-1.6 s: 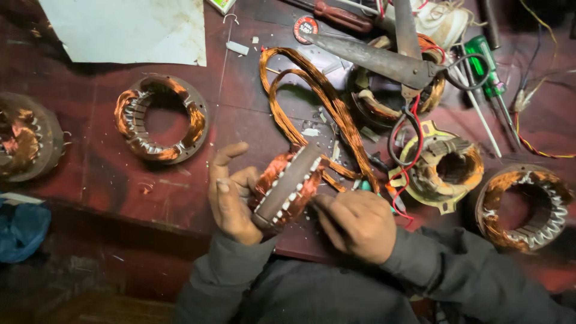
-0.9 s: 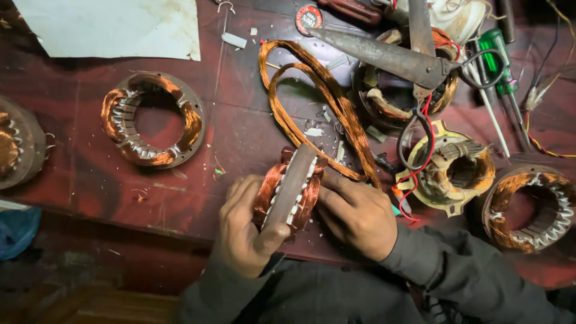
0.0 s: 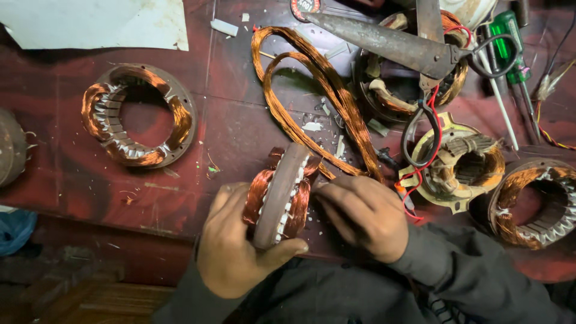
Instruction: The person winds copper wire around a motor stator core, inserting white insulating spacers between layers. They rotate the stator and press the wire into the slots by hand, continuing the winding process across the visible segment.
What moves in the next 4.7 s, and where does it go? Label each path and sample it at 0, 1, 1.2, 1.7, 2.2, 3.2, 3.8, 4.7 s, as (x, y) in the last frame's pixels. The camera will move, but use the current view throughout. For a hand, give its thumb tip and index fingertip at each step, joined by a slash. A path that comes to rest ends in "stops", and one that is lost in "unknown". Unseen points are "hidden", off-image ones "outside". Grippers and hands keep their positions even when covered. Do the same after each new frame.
copper-wound stator core with white spacers: (283, 196) (290, 187) (286, 186) (293, 187) (288, 198) (293, 193) (296, 192) (303, 190)
left hand: (308, 249)/(271, 185) (289, 226)/(276, 157) (278, 216)/(276, 157) (290, 207)/(280, 160) (298, 233)/(260, 156) (308, 245)/(275, 165) (312, 251)/(272, 184) (315, 237)/(274, 188)
right hand: (324, 203)/(322, 184) (314, 194)/(314, 152) (321, 195)/(318, 147) (323, 196)/(323, 161) (336, 246)/(345, 222) (317, 217)/(317, 197) (318, 221)/(321, 201) (328, 221)/(331, 209)

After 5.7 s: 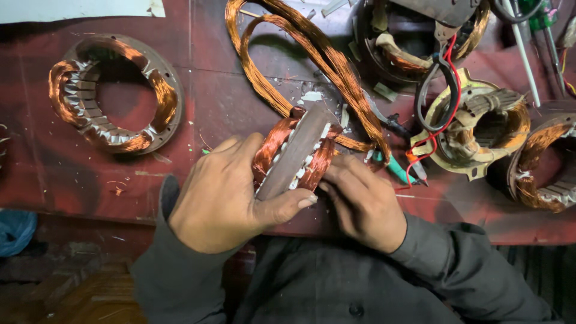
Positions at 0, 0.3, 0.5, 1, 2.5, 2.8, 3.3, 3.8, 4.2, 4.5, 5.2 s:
left hand: (313, 203)/(265, 151) (315, 203)/(266, 158) (312, 202)/(267, 155) (316, 204)/(267, 158) (317, 202)/(270, 153) (318, 201)/(271, 150) (318, 198)/(266, 152) (318, 200)/(264, 158) (319, 204)/(270, 141) (319, 203)/(272, 134) (320, 205)/(273, 137)
right hand: (329, 187)/(322, 169) (319, 185)/(315, 166) (322, 192)/(323, 179) (326, 203)/(315, 180) (316, 202)/(319, 177) (313, 202)/(314, 176) (330, 196)/(335, 179) (328, 194)/(335, 179) (328, 186)/(329, 170) (330, 183)/(329, 169) (332, 192)/(329, 179)

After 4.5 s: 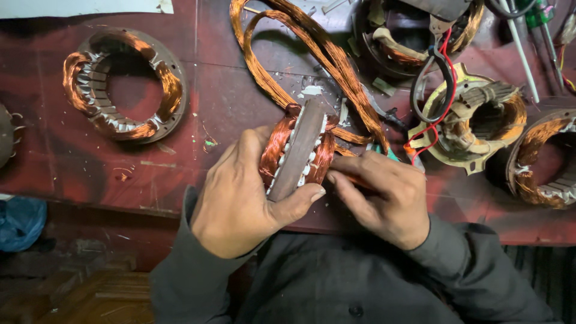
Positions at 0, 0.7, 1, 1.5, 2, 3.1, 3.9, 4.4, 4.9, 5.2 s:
copper-wound stator core with white spacers: (298, 150) (298, 152) (298, 153) (296, 153) (298, 152) (298, 153) (290, 148) (285, 153) (269, 184) (264, 177)
small orange-handled screwdriver: (356, 181) hidden hidden hidden hidden hidden hidden (355, 210) stops
left hand: (321, 193)/(276, 127) (322, 194)/(277, 129) (320, 193)/(278, 131) (317, 194)/(275, 129) (320, 193)/(278, 131) (319, 193)/(276, 131) (310, 186)/(270, 130) (305, 183)/(254, 110) (271, 203)/(252, 165) (244, 176)/(246, 146)
right hand: (333, 177)/(331, 163) (335, 186)/(332, 173) (343, 205)/(339, 187) (328, 194)/(322, 169) (323, 181)/(325, 159) (325, 184)/(321, 165) (329, 178)/(326, 163) (346, 169)/(346, 142) (319, 141)/(309, 116) (337, 155)/(328, 125)

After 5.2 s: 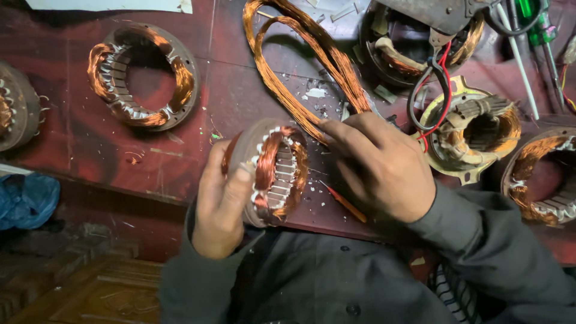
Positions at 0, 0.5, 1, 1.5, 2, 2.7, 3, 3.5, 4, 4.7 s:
copper-wound stator core with white spacers: (267, 172) (285, 170) (284, 166) (285, 167) (285, 166) (287, 166) (286, 166) (282, 165) (297, 178) (297, 171)
small orange-handled screwdriver: (345, 202) (345, 202) (345, 202) (345, 202) (345, 202) (345, 202) (345, 202) (339, 199) (334, 195) hidden
left hand: (249, 169)/(254, 143) (299, 198)/(277, 148) (295, 183)/(272, 139) (297, 187)/(273, 144) (303, 190)/(275, 141) (300, 186)/(276, 142) (298, 184)/(275, 140) (295, 178)/(266, 140) (323, 182)/(278, 125) (282, 155)/(264, 105)
right hand: (338, 156)/(330, 128) (310, 160)/(311, 140) (305, 160)/(311, 135) (308, 156)/(314, 138) (327, 158)/(318, 139) (310, 158)/(316, 139) (304, 160)/(313, 137) (306, 153)/(315, 138) (337, 218)/(345, 198) (340, 223)/(335, 198)

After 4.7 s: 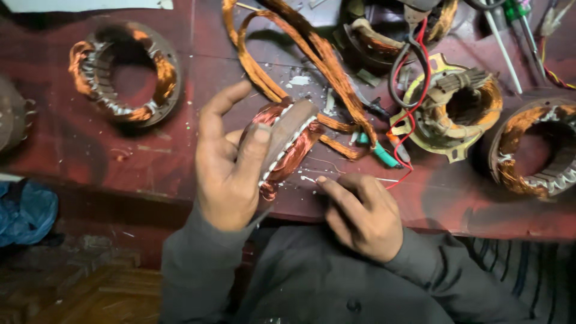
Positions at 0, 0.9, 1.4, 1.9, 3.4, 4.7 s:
copper-wound stator core with white spacers: (281, 146) (289, 142) (287, 141) (289, 140) (294, 144) (305, 137)
small orange-handled screwdriver: hidden (330, 182) hidden hidden (375, 180) hidden
left hand: (265, 128)/(246, 83) (277, 143)/(260, 93) (272, 137)/(260, 96) (271, 132)/(266, 92) (302, 150)/(278, 103) (319, 137)/(302, 102)
right hand: (332, 204)/(324, 177) (321, 194)/(314, 165) (319, 184)/(312, 159) (320, 189)/(308, 159) (385, 205)/(356, 181) (322, 178)/(320, 162)

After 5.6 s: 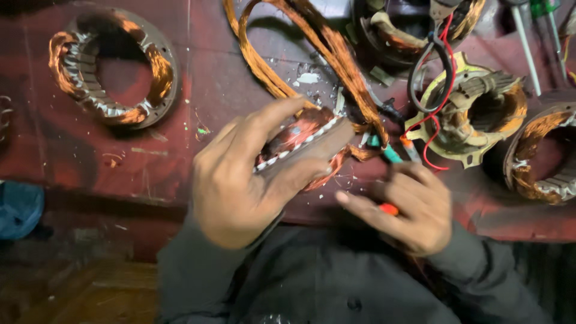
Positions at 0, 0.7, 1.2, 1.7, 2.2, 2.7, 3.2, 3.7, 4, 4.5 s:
copper-wound stator core with white spacers: (303, 150) (298, 179) (291, 189) (286, 179) (278, 196) (278, 194) (267, 189) (277, 185) (281, 187) (282, 179)
small orange-handled screwdriver: (388, 209) hidden hidden hidden hidden hidden hidden (342, 162) (338, 180) hidden
left hand: (326, 166)/(292, 113) (263, 207)/(297, 161) (330, 212)/(307, 204) (324, 214)/(292, 159) (304, 242)/(262, 165) (300, 233)/(260, 172) (265, 203)/(241, 143) (292, 212)/(262, 141) (298, 216)/(274, 146) (299, 207)/(275, 138)
right hand: (357, 206)/(345, 198) (360, 173)/(360, 156) (343, 178)/(341, 162) (334, 173)/(336, 157) (307, 184)/(313, 159) (310, 175)/(321, 168) (340, 170)/(341, 152) (357, 178)/(356, 157) (349, 189)/(350, 170) (333, 200)/(322, 171)

